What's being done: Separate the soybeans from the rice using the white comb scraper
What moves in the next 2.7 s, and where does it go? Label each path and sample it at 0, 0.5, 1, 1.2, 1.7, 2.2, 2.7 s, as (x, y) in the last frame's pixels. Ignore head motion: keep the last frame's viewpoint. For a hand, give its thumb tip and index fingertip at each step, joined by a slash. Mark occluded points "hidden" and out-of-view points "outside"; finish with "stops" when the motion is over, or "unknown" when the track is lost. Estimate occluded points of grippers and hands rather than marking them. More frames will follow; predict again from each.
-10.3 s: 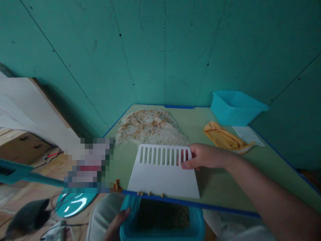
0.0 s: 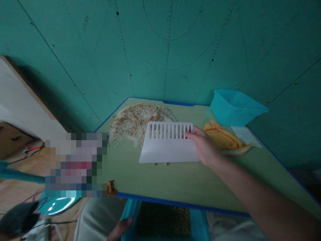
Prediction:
white comb scraper: (170, 143) (164, 150) (151, 166) (155, 159) (174, 140) (172, 143) (167, 155)
blue plastic tub with beans: hidden (169, 223) (167, 226) (163, 226) stops
right hand: (185, 133)/(184, 132) (178, 139)/(179, 139) (168, 160)/(167, 155) (173, 152)/(173, 149) (187, 132)/(186, 128) (186, 135)/(183, 129) (182, 144)/(178, 138)

